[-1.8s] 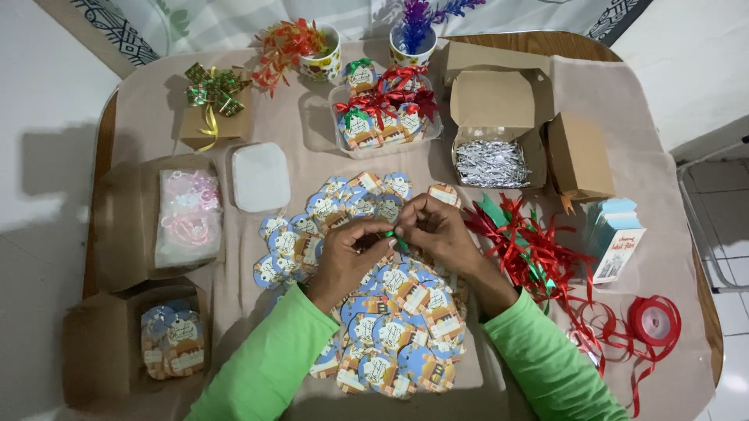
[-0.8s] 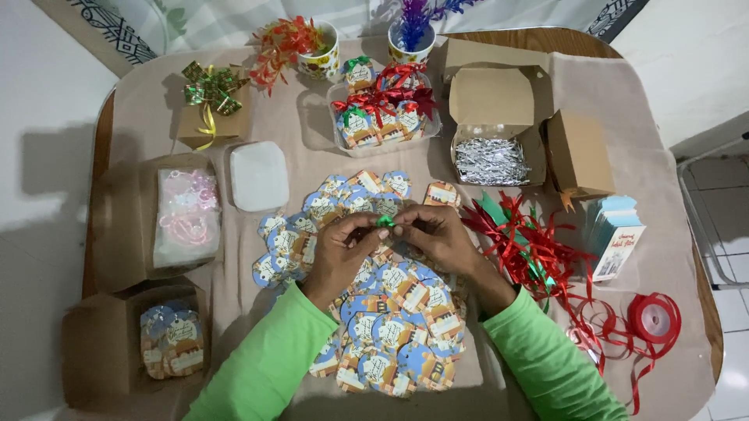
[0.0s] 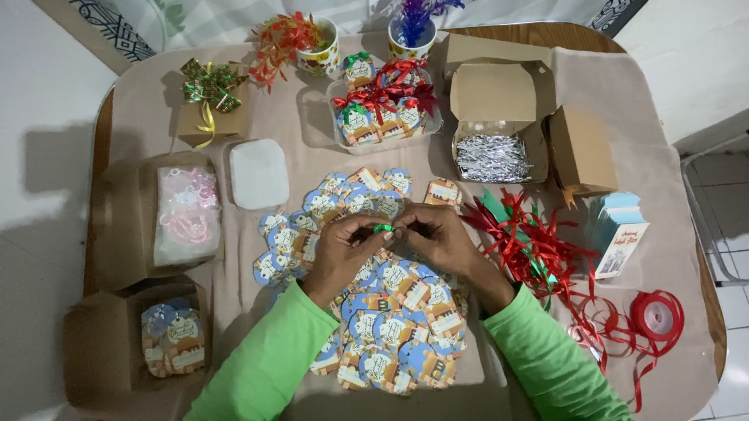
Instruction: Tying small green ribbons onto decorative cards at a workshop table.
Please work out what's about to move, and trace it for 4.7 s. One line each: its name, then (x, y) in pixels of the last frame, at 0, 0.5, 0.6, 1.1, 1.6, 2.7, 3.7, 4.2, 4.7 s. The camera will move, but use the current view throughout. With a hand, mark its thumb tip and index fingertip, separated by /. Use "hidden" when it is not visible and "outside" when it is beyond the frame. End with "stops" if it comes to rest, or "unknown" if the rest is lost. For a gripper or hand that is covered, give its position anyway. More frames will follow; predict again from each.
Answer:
small green ribbon bow: (383, 228) (381, 232) (383, 233) (388, 238) (395, 239) (390, 242) hidden hidden (395, 229)
left hand: (387, 229)/(389, 223) (390, 235)/(388, 231) (389, 237)/(388, 231) (399, 243)/(394, 244) (399, 243)/(392, 246) (394, 246)/(390, 238) (390, 236)/(394, 227) (393, 239)/(394, 234) (383, 234)/(387, 230)
right hand: (396, 228)/(393, 231) (395, 232)/(389, 222) (392, 234)/(383, 226) (399, 235)/(402, 242) (404, 226)/(404, 238) (396, 244)/(403, 239) (400, 236)/(406, 224) (398, 239)/(403, 228) (466, 175)/(456, 173)

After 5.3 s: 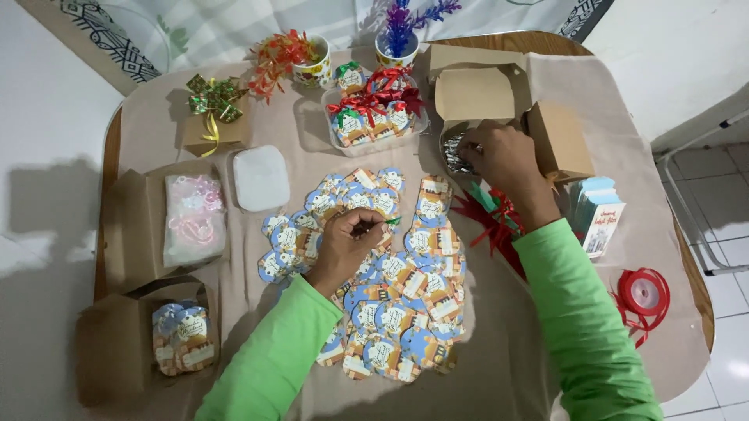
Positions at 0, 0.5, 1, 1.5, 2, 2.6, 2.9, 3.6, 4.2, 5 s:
small green ribbon bow: (391, 221) (382, 211) (372, 204) (380, 208) (378, 216) (375, 228) (378, 226) hidden hidden hidden
silver twist tie: hidden (478, 114) (366, 212) (374, 217) (374, 221) (379, 226) hidden hidden hidden (382, 222)
left hand: (381, 226)/(385, 223) (375, 219)/(376, 218) (364, 211)/(365, 211) (369, 213)/(370, 214) (371, 218)/(372, 223) (373, 221)/(372, 224) (373, 219)/(375, 221) (376, 221)/(379, 218) (371, 224)/(375, 217) (376, 221)/(380, 219)
right hand: (466, 150)/(462, 146) (474, 127)/(471, 124) (382, 220)/(379, 203) (384, 215)/(392, 204) (379, 227)/(377, 206) (381, 219)/(374, 217) (387, 220)/(378, 220) (381, 221)/(370, 213) (383, 220)/(373, 215) (384, 224)/(381, 227)

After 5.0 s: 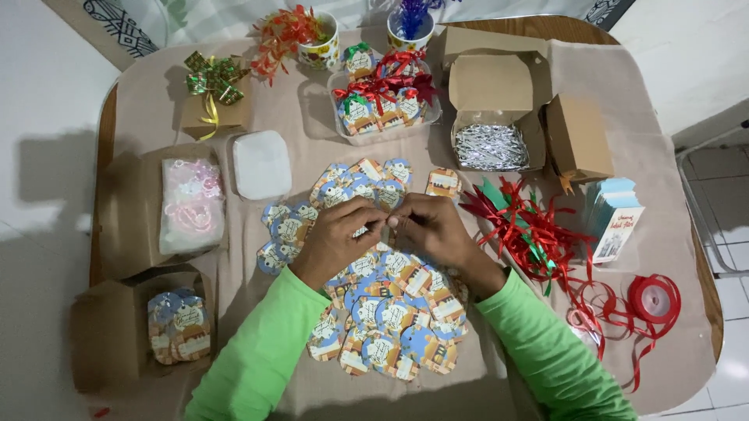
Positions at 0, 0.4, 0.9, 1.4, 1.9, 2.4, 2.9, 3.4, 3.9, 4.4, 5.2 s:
small green ribbon bow: hidden hidden hidden hidden (385, 212) (388, 209) (388, 208) (386, 204) (368, 194) (359, 189) (358, 186)
left hand: (382, 216)/(387, 214) (388, 219)/(392, 215) (379, 214)/(380, 213) (378, 210)/(380, 205) (380, 214)/(384, 202) (374, 205)/(378, 202) (373, 203)/(379, 209) (372, 205)/(375, 207) (358, 195)/(362, 198) (347, 191)/(353, 192) (345, 190)/(351, 195)
right hand: (390, 219)/(387, 222) (394, 206)/(402, 229) (392, 217)/(381, 212) (386, 217)/(384, 214) (391, 212)/(386, 212) (389, 215)/(380, 211) (390, 215)/(388, 215) (403, 202)/(400, 193) (386, 227)/(394, 212) (389, 231)/(393, 223) (394, 212)/(397, 210)

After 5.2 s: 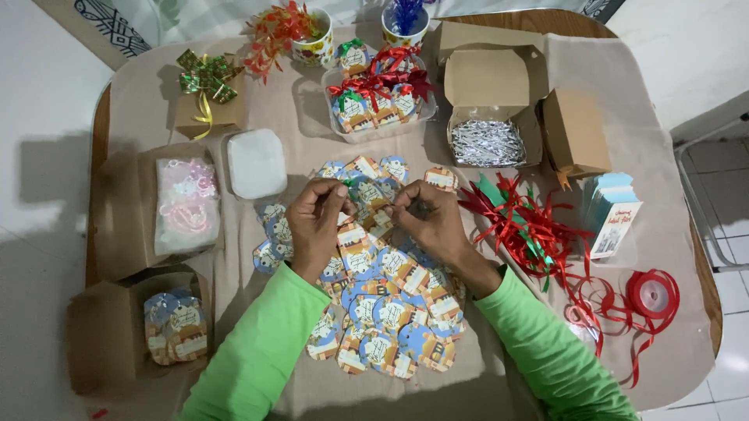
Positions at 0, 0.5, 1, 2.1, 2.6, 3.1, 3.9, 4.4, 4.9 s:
small green ribbon bow: (353, 185) (357, 185) (361, 189) (377, 211) (378, 213) (378, 214) (380, 213) (373, 213) (373, 213)
blue and orange decorative card: (378, 220) (373, 207) (375, 211) (386, 235) (394, 240) (393, 243) (387, 246) (382, 241) (377, 238)
left hand: (340, 189)/(346, 194) (341, 186)/(347, 188) (347, 192)/(352, 192) (366, 206)/(368, 207) (368, 207)/(368, 208) (366, 210)/(369, 211) (372, 210)/(373, 210) (371, 208)/(374, 210) (373, 206)/(366, 217)
right hand: (390, 210)/(393, 208) (388, 215)/(391, 210) (389, 220)/(395, 215) (389, 213)/(389, 219) (381, 231)/(386, 207) (378, 234)/(371, 200) (384, 212)/(386, 221) (383, 220)/(389, 221) (391, 222)/(385, 228)

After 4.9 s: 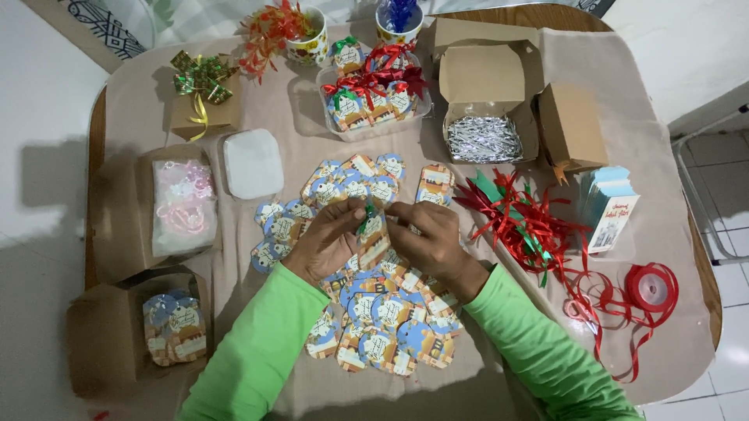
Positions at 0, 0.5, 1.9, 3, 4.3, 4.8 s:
blue and orange decorative card: (373, 236) (368, 234) (383, 237) (383, 241) (380, 240) (395, 239)
left hand: (369, 204)/(361, 216) (371, 205)/(369, 213) (369, 206)/(373, 207) (373, 212)/(378, 208) (368, 207)/(375, 205) (370, 209)/(374, 202)

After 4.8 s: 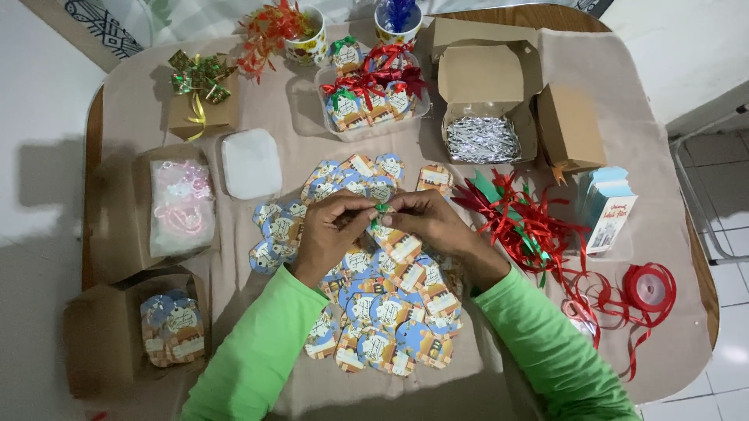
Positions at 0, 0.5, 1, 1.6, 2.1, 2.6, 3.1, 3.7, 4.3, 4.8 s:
small green ribbon bow: (380, 208) (381, 209) (380, 210) (376, 210) (373, 211) (369, 204) (369, 206) (369, 212) (365, 217) (363, 211)
blue and orange decorative card: (394, 239) (389, 238) (385, 237) (382, 235) (383, 230) (380, 230) (378, 229) (377, 235) (369, 240) (363, 240)
left hand: (369, 208)/(373, 202) (373, 208)/(380, 202) (372, 209)/(375, 211) (367, 214)/(368, 213) (350, 198)/(370, 200) (366, 213)/(370, 196) (359, 205)/(369, 207) (357, 203)/(364, 208) (357, 204)/(365, 215) (365, 211)/(369, 213)
right hand: (381, 214)/(383, 223) (376, 214)/(378, 220) (378, 217)/(381, 224) (382, 211)/(379, 217) (388, 207)/(387, 214) (382, 208)/(381, 208) (381, 209)/(378, 202) (376, 211)/(376, 209) (376, 229)/(371, 221) (374, 220)/(370, 216)

